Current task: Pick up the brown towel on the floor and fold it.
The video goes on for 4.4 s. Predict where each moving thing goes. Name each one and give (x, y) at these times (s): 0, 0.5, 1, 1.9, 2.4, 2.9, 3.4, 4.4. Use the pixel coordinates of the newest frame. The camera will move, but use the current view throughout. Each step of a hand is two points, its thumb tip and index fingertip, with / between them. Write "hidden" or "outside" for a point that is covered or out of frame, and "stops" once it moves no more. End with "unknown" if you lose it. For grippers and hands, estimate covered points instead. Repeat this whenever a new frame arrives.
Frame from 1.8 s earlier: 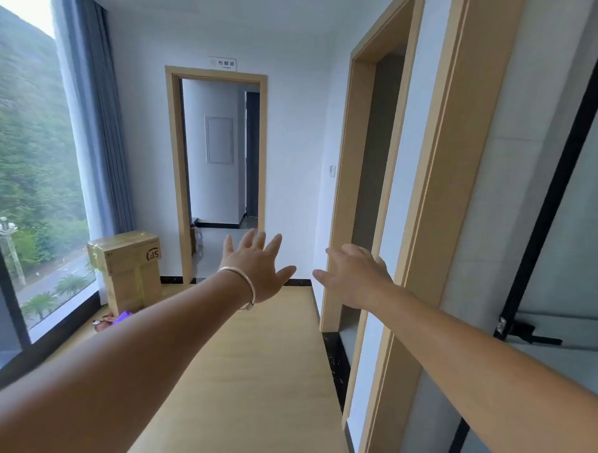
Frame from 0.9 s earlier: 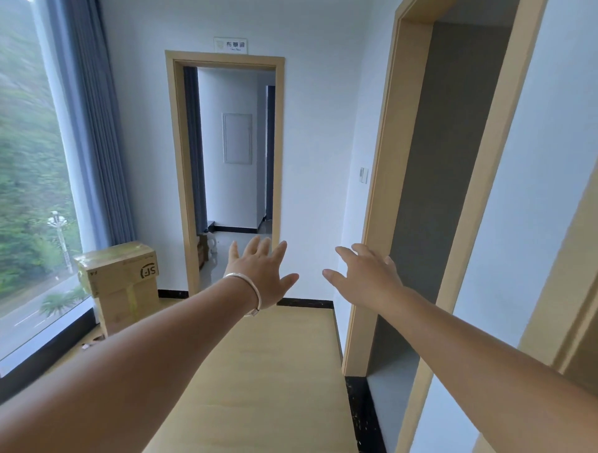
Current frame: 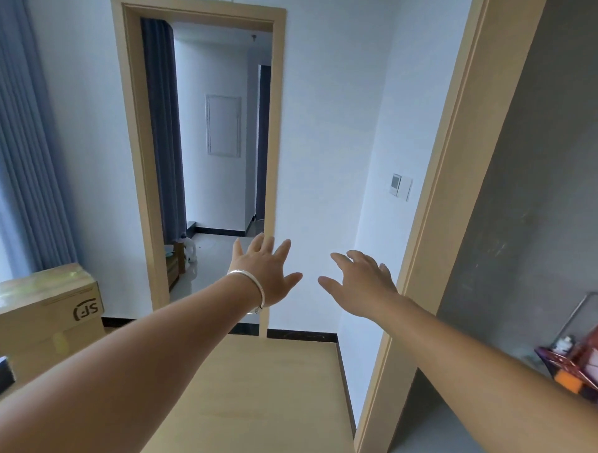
brown towel: hidden hidden hidden (111, 410) (111, 410) (111, 410) (112, 408) (13, 452)
left hand: (301, 270)/(290, 235) (291, 215)/(282, 197) (254, 202)/(244, 188) (96, 232)/(68, 227) (48, 286)/(19, 294) (88, 378)/(78, 381) (117, 416)/(102, 424) outside
right hand: (322, 274)/(334, 251) (309, 213)/(314, 202) (268, 203)/(270, 196) (117, 218)/(107, 211) (63, 267)/(48, 266) (98, 357)/(89, 358) (118, 401)/(110, 396) (20, 434)/(20, 431)

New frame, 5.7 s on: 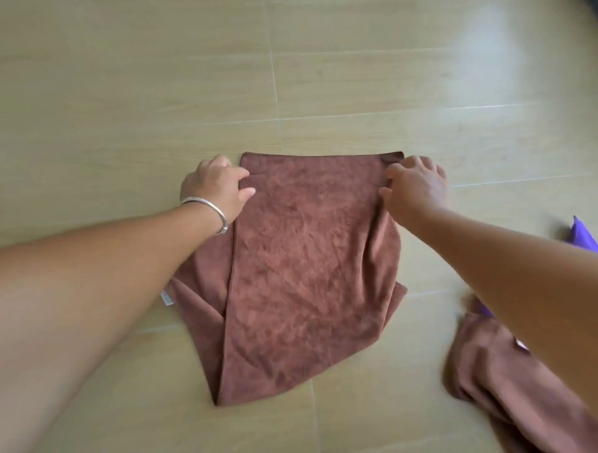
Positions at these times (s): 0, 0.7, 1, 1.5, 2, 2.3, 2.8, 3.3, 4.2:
brown towel: (299, 266) (302, 258) (238, 112) hidden hidden outside outside (273, 377) (269, 291)
left hand: (250, 187)/(244, 175) (230, 192)/(225, 194) outside/(23, 14) unknown
right hand: (385, 186)/(391, 175) (388, 198)/(388, 192) outside unknown

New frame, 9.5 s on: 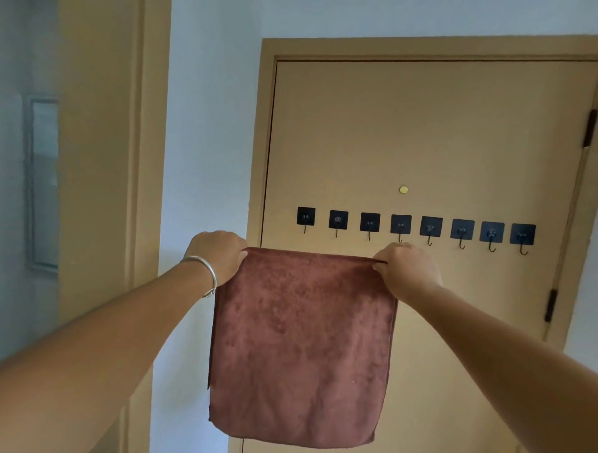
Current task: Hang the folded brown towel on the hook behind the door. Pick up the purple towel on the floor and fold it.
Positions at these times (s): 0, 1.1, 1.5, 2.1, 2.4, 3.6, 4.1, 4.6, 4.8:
brown towel: (301, 346) (300, 260) (300, 260) (296, 270) (297, 269) hidden hidden hidden hidden
left hand: (244, 244)/(236, 258) (275, 221)/(293, 216) (286, 229)/(296, 222) (289, 254)/(287, 257) (280, 234)/(286, 234) (517, 268)/(531, 242) outside unknown
right hand: (377, 259)/(379, 270) (325, 226)/(314, 221) (320, 228)/(316, 228) (311, 262)/(306, 244) (318, 245)/(317, 244) (546, 281)/(583, 259) outside unknown

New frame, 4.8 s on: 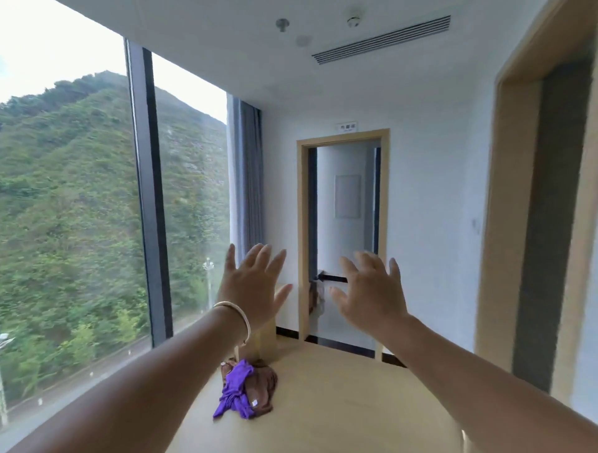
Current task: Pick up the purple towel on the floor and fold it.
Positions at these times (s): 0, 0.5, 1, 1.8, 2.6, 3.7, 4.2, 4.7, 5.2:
left hand: (292, 282)/(283, 245) (397, 280)/(389, 253) (402, 241)/(397, 223) (415, 235)/(411, 223) (412, 223)/(410, 215) (350, 230)/(344, 224) (305, 235)/(298, 230) (275, 265)/(267, 262) (270, 322)/(262, 326)
right hand: (331, 283)/(340, 255) (433, 279)/(444, 257) (427, 244)/(437, 230) (434, 235)/(439, 225) (426, 224)/(430, 217) (359, 228)/(357, 223) (315, 233)/(310, 227) (283, 260)/(277, 257) (272, 311)/(264, 312)

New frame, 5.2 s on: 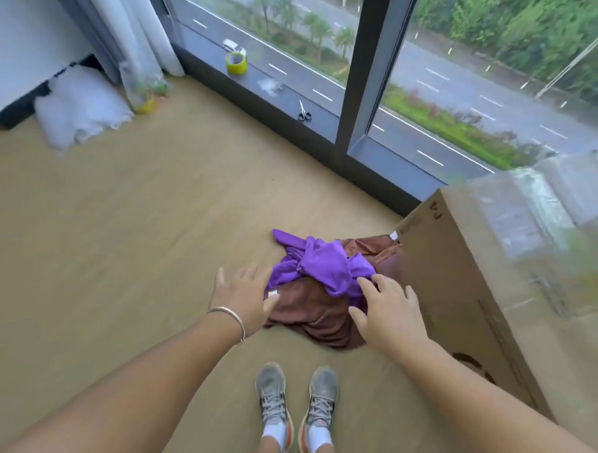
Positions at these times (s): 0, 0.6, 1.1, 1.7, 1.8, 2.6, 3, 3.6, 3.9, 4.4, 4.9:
purple towel: (320, 262) (317, 267) (308, 268) (163, 242) (142, 252) (194, 341) (206, 335) (193, 335) (163, 343) outside (49, 433)
left hand: (277, 290)/(270, 263) (306, 285)/(304, 272) (289, 272)/(289, 270) (141, 253)/(137, 252) (126, 278)/(124, 276) (199, 386)/(190, 378) (193, 344)/(184, 333) (182, 358)/(179, 360) (120, 377)/(122, 378) outside outside
right hand: (349, 305)/(360, 273) (338, 283)/(348, 276) (326, 274)/(330, 272) (192, 234)/(195, 232) (184, 255)/(186, 252) (239, 349)/(237, 333) (246, 338)/(247, 326) (242, 334)/(245, 334) (212, 318)/(209, 320) (35, 269)/(38, 270) (127, 374)/(138, 361)

